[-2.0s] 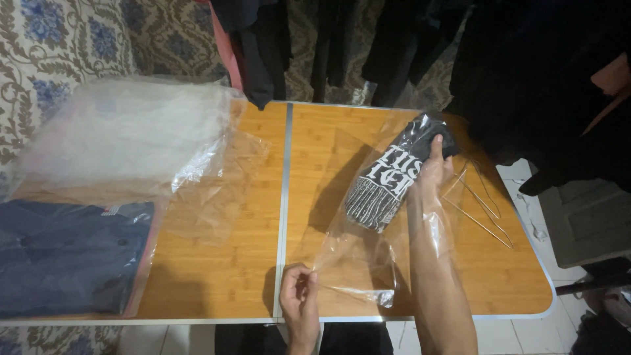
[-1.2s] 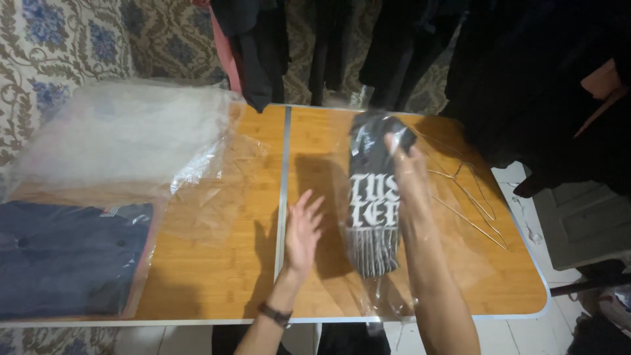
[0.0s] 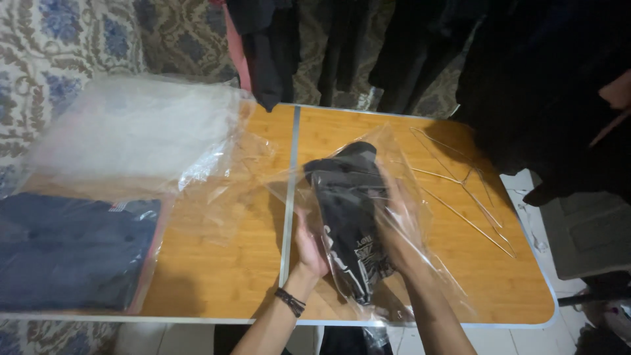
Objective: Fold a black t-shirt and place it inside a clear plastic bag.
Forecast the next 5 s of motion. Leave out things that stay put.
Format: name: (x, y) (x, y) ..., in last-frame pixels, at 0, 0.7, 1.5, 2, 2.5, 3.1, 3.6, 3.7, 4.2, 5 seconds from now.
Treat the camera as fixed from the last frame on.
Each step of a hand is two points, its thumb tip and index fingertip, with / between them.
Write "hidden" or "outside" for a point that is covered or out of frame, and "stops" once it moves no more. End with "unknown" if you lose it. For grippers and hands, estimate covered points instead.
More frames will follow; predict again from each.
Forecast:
black t-shirt with white print: (352, 222) (366, 250) (363, 255) (361, 253) (362, 251) (356, 250) (356, 250) (357, 251) (356, 250) (355, 245)
clear plastic bag: (365, 232) (370, 259) (369, 263) (366, 261) (368, 259) (361, 259) stops
left hand: (295, 209)/(334, 201) (308, 217)/(333, 210) (288, 193)/(312, 197) (285, 195)/(313, 201) (289, 194)/(312, 195) (281, 190)/(290, 186) (268, 187)/(294, 186) (271, 186)/(294, 185) (276, 188)/(290, 182) (269, 186)/(270, 188)
right hand: (376, 198)/(382, 161) (323, 236)/(324, 208) (334, 244)/(345, 214) (308, 243)/(303, 214) (312, 238)/(313, 200) (295, 239)/(300, 212) (299, 238)/(290, 204) (299, 236)/(295, 206) (311, 247)/(293, 214) (339, 238)/(356, 206)

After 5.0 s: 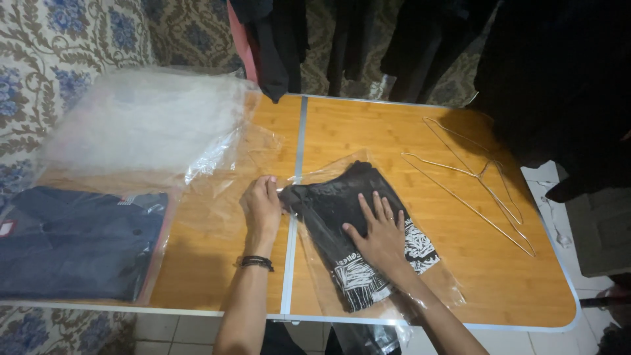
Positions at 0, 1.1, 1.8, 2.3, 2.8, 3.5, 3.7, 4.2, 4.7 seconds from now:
black t-shirt with white print: (361, 235) (361, 239) (360, 242) (354, 243) (354, 241) (346, 235) stops
clear plastic bag: (367, 246) (365, 249) (364, 251) (359, 252) stops
left hand: (272, 177)/(273, 178) (282, 182)/(275, 176) (278, 180)/(277, 176) (273, 181)/(261, 172) (303, 209)/(289, 185) (325, 250)/(314, 211) (324, 251)/(315, 214) (298, 329)/(323, 302) (318, 329)/(330, 296)
right hand: (345, 227)/(362, 195) (337, 288)/(323, 274) (307, 223)/(306, 197) (340, 226)/(357, 192) (334, 288)/(333, 250) (334, 297)/(332, 259) (340, 294)/(336, 256) (439, 256)/(443, 250) (413, 261)/(414, 236)

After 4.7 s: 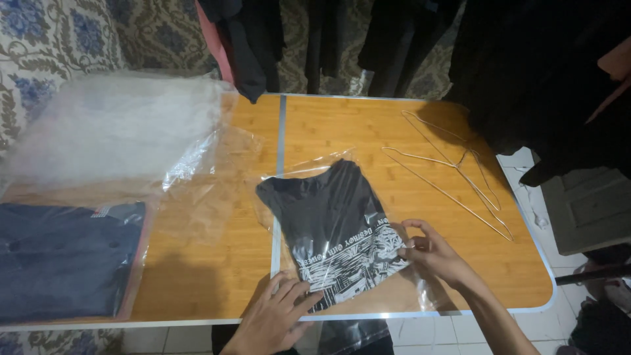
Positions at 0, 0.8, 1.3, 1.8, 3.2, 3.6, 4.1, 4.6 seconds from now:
black t-shirt with white print: (333, 232) (361, 203) (327, 127) (330, 124) (326, 210) (324, 211) (327, 212) (333, 210)
clear plastic bag: (342, 247) (361, 204) (337, 103) (337, 98) (330, 234) (329, 236) (329, 235) (337, 232)
left hand: (307, 327)/(318, 293) (303, 207)/(304, 196) (279, 75)/(284, 75) (274, 69)/(279, 62) (331, 214)/(316, 185) (331, 217)/(317, 188) (321, 179)/(300, 156) (313, 186)/(311, 169)
right hand: (400, 254)/(401, 230) (443, 187)/(417, 179) (403, 103)/(402, 102) (397, 76)/(397, 63) (343, 207)/(348, 180) (344, 208)/(349, 180) (330, 175)/(343, 150) (364, 185)/(365, 173)

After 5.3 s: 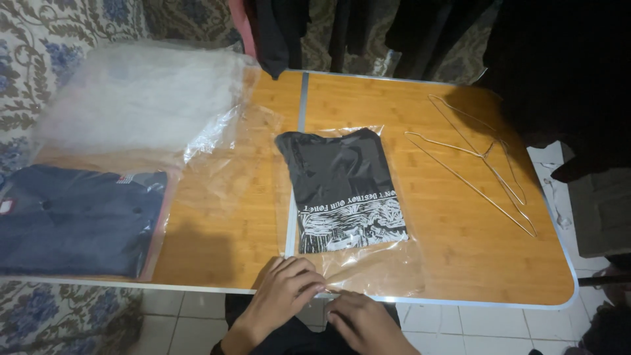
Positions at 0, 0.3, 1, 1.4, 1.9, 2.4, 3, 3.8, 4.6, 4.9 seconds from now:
left hand: (321, 289)/(320, 285) (320, 274)/(322, 266) (321, 270)/(323, 259) (321, 268)/(322, 258) (323, 268)/(325, 257) (322, 263)/(323, 256) (318, 255)/(321, 249) (323, 283)/(326, 275) (326, 288)/(331, 279) (327, 288)/(331, 278)
right hand: (333, 319)/(332, 314) (328, 315)/(322, 304) (326, 296)/(326, 284) (337, 284)/(333, 273) (336, 280)/(332, 264) (339, 279)/(330, 265) (331, 275)/(324, 262) (331, 286)/(326, 268) (305, 245)/(314, 242) (306, 239)/(319, 231)

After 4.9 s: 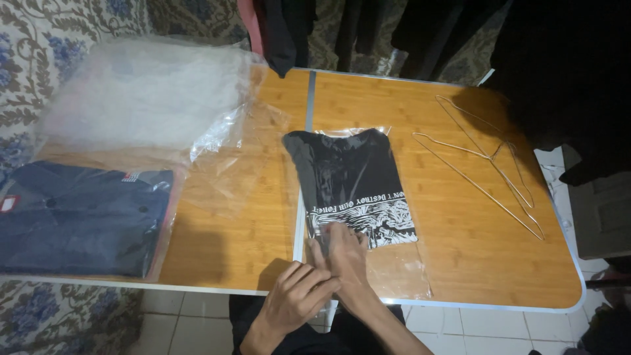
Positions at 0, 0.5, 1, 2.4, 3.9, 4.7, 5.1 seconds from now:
black t-shirt with white print: (352, 189) (348, 191) (347, 193) (339, 195) (345, 204) stops
clear plastic bag: (355, 212) (350, 213) (349, 215) (341, 218) (345, 206) stops
left hand: (332, 289)/(337, 279) (335, 288)/(337, 278) (333, 294)/(339, 285) (272, 296)/(291, 274) (290, 248)/(287, 257) (287, 248)/(282, 249) (284, 250)/(279, 250)
right hand: (311, 240)/(324, 232) (308, 250)/(311, 243) (311, 263)/(302, 251) (419, 269)/(409, 254) (419, 245)/(420, 253) (416, 250)/(424, 237) (410, 246)/(413, 240)

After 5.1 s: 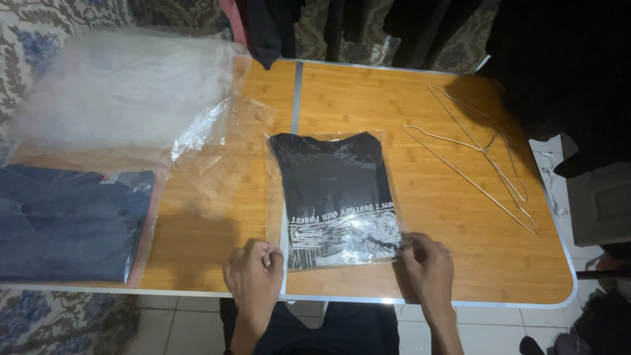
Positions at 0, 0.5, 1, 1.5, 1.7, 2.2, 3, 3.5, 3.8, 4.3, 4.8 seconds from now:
black t-shirt with white print: (336, 200) (334, 199) (338, 201) (337, 201) (336, 201) (339, 200) (339, 198) (340, 163) (369, 161) (360, 179) (335, 214)
clear plastic bag: (335, 201) (332, 200) (338, 202) (336, 202) (334, 202) (338, 201) (339, 198) (342, 166) (369, 161) (361, 170) (336, 211)
left hand: (278, 251)/(272, 251) (302, 248)/(311, 233) (344, 256)/(334, 223) (334, 248)/(310, 217) (332, 250)/(309, 218) (310, 276)/(317, 250) (322, 250)/(326, 235) (299, 222)/(269, 190) (310, 190)/(283, 172) (297, 173)/(302, 169) (293, 190)/(278, 187)
right hand: (405, 243)/(408, 236) (393, 262)/(396, 231) (350, 254)/(356, 224) (374, 245)/(385, 217) (373, 246)/(384, 217) (370, 272)/(370, 247) (332, 253)/(337, 233) (388, 178)/(383, 163) (414, 138)/(408, 128) (426, 157)/(417, 158) (389, 199)/(381, 200)

